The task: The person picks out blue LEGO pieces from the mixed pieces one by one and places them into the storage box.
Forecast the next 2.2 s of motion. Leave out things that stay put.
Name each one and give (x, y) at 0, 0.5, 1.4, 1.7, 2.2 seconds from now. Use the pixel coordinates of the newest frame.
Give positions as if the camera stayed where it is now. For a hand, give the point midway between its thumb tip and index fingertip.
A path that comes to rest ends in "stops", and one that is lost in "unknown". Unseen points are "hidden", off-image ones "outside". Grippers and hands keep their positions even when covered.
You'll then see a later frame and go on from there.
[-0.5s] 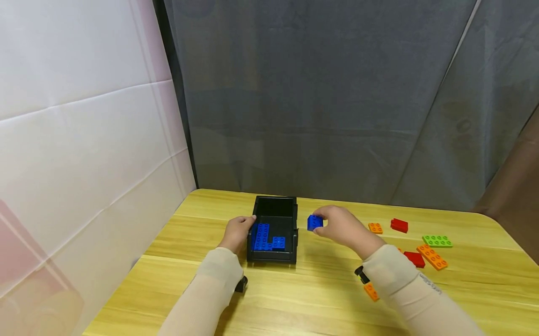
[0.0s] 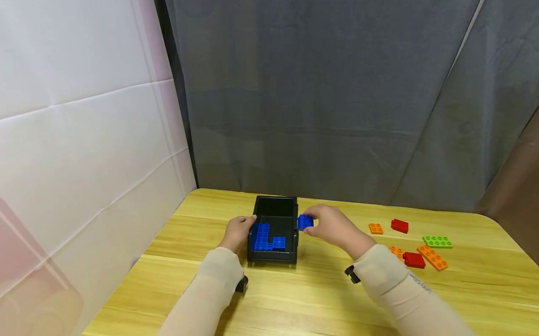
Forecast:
small blue LEGO brick: (306, 222) (293, 224) (279, 224) (277, 223) (274, 223)
right hand: (292, 223) (279, 224) (265, 223) (263, 223) (261, 224)

